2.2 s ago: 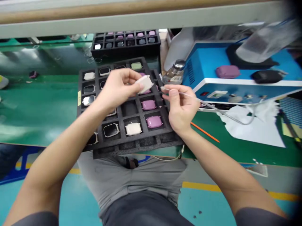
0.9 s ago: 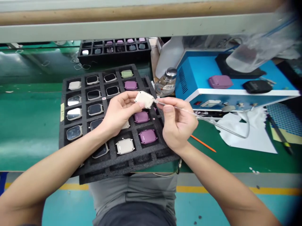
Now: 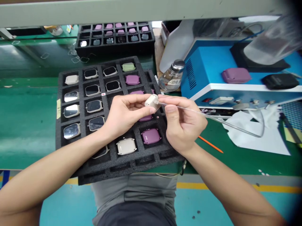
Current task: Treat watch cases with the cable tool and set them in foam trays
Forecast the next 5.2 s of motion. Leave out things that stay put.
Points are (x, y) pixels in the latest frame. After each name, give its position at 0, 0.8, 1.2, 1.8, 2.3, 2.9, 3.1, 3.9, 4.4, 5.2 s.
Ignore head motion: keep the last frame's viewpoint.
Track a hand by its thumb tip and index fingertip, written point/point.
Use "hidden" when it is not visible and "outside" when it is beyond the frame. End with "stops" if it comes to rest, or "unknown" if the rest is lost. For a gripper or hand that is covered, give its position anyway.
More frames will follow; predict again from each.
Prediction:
clear tube tool with metal tip: (203, 114) (204, 113) (207, 110) (207, 111) (206, 113) (201, 118) (204, 115) (206, 113) (205, 113) (210, 120)
left hand: (161, 111)/(157, 97) (159, 111)/(156, 96) (159, 110)/(153, 93) (160, 109)/(154, 93) (159, 109)/(155, 94) (158, 111)/(155, 98) (158, 111)/(155, 97) (162, 112)/(154, 94) (162, 112)/(155, 94) (149, 105)/(149, 94)
right hand: (170, 107)/(162, 103) (168, 106)/(163, 102) (168, 102)/(161, 98) (168, 101)/(160, 98) (167, 102)/(160, 99) (165, 104)/(158, 101) (165, 103)/(159, 101) (166, 102)/(159, 99) (167, 101)/(159, 99) (173, 106)/(165, 102)

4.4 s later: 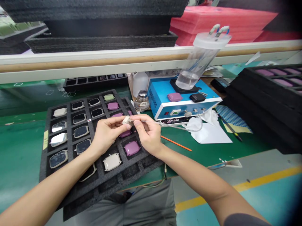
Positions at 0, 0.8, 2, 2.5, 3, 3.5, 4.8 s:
cream watch case: (97, 112) (97, 112) (125, 120) stops
left hand: (134, 128)/(130, 117) (126, 125)/(125, 118) (125, 122)/(125, 115) (128, 123)/(123, 116) (130, 124)/(125, 120) stops

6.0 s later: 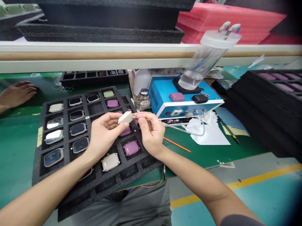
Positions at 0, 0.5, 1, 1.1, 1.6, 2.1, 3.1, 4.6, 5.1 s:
cream watch case: (126, 118) (126, 118) (126, 119) (126, 118) (126, 119) (126, 119) (125, 119) (97, 110) (97, 110)
cream watch case: (93, 98) (93, 98) (93, 98) (93, 98) (93, 98) (93, 98) (93, 98) hidden (127, 120)

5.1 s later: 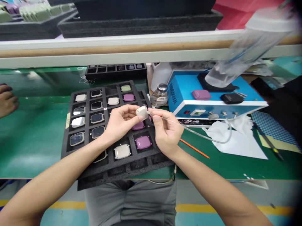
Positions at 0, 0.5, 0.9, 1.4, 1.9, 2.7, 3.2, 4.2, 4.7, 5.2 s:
left hand: (146, 119)/(142, 109) (148, 120)/(145, 111) (147, 121)/(145, 112) (148, 121)/(145, 111) (148, 120)/(145, 111) (148, 120)/(145, 110) (148, 120)/(145, 111) (148, 121)/(145, 111) (148, 121)/(145, 111) (134, 115)/(135, 107)

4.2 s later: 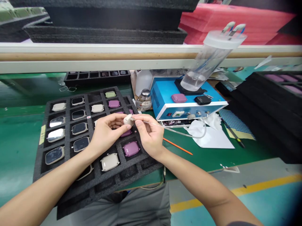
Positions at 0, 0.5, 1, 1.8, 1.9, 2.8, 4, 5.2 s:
clear tube tool with metal tip: (162, 127) (162, 127) (164, 133) (159, 131) (159, 132) (163, 130) (161, 129) (163, 126)
cream watch case: (128, 120) (129, 120) (124, 122) (97, 100) stops
cream watch case: (85, 171) (85, 171) (85, 171) (86, 173) (87, 171) (122, 119) (125, 120) (124, 118)
left hand: (134, 128)/(131, 118) (135, 128)/(131, 118) (119, 123)/(121, 115) (86, 181)/(90, 176) (88, 183)/(91, 180) (126, 124)/(121, 115) (129, 125)/(124, 118) (130, 123)/(123, 116)
right hand: (138, 121)/(134, 120) (138, 121)/(133, 120) (139, 126)/(136, 124) (138, 127)/(135, 125) (138, 127)/(136, 125) (140, 124)/(136, 122) (139, 123)/(135, 122) (138, 121)/(134, 120)

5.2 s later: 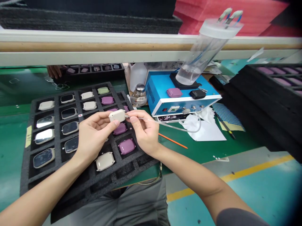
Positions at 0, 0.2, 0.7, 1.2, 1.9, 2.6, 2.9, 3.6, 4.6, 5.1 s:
clear tube tool with metal tip: (158, 123) (157, 123) (157, 123) (157, 123) (157, 123) (157, 123) (157, 123) (155, 131) (159, 124) (157, 127)
cream watch case: (118, 116) (118, 116) (118, 116) (118, 117) (118, 117) (118, 117) (118, 117) (70, 187) (78, 179) (78, 179)
cream watch case: (72, 145) (72, 145) (72, 145) (72, 145) (72, 145) (72, 145) (72, 145) (72, 145) (121, 117) (123, 121)
left hand: (123, 121)/(116, 114) (124, 122)/(116, 114) (124, 122)/(116, 114) (123, 122)/(116, 114) (124, 123)/(117, 114) (123, 123)/(116, 114) (123, 123)/(116, 115) (70, 184)/(72, 166) (124, 119)/(120, 110) (127, 124)/(124, 116)
right hand: (132, 118)/(128, 117) (132, 118)/(128, 117) (132, 118)/(128, 117) (132, 119)/(128, 117) (132, 118)/(128, 117) (132, 118)/(128, 117) (132, 118)/(128, 118) (133, 126)/(130, 124) (136, 121)/(131, 118) (134, 122)/(128, 120)

